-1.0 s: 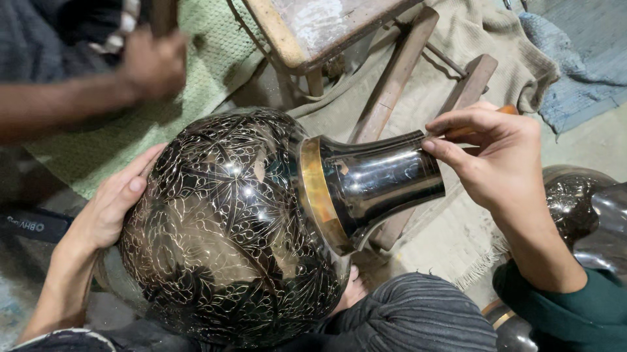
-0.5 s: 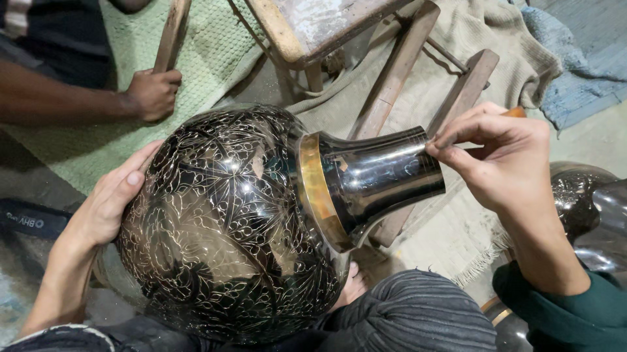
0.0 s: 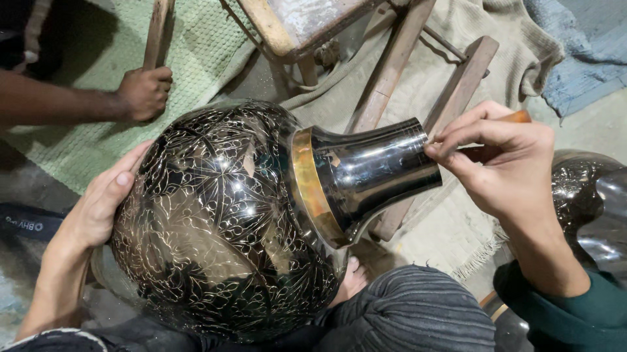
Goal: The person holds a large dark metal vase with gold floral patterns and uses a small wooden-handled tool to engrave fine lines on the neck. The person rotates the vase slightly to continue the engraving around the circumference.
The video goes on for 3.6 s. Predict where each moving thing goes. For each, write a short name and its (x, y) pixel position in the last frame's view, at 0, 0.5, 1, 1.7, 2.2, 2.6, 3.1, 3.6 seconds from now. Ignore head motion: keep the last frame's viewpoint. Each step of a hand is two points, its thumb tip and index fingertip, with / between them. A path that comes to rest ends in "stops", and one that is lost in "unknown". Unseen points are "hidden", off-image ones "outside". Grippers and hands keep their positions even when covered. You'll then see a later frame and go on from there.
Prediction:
large dark engraved metal vase with gold band: (250, 211) (247, 209) (246, 203) (243, 205) (240, 201) (233, 199) (232, 200) (241, 195)
small wooden-handled engraving tool: (482, 129) (483, 135) (485, 138) (485, 155) (480, 170) (476, 173) (477, 180) (446, 150)
left hand: (128, 173)/(148, 142) (126, 171)/(148, 143) (121, 170)/(146, 139) (116, 169)/(145, 140) (112, 167)/(142, 135) (103, 168)/(138, 136) (103, 169)/(135, 134) (99, 168)/(136, 150)
right hand: (434, 145)/(436, 148) (440, 150)/(439, 155) (433, 146)/(439, 154) (440, 162)/(444, 166) (435, 173)/(443, 180) (432, 173)/(441, 183) (433, 182)/(440, 190) (415, 182)/(412, 165)

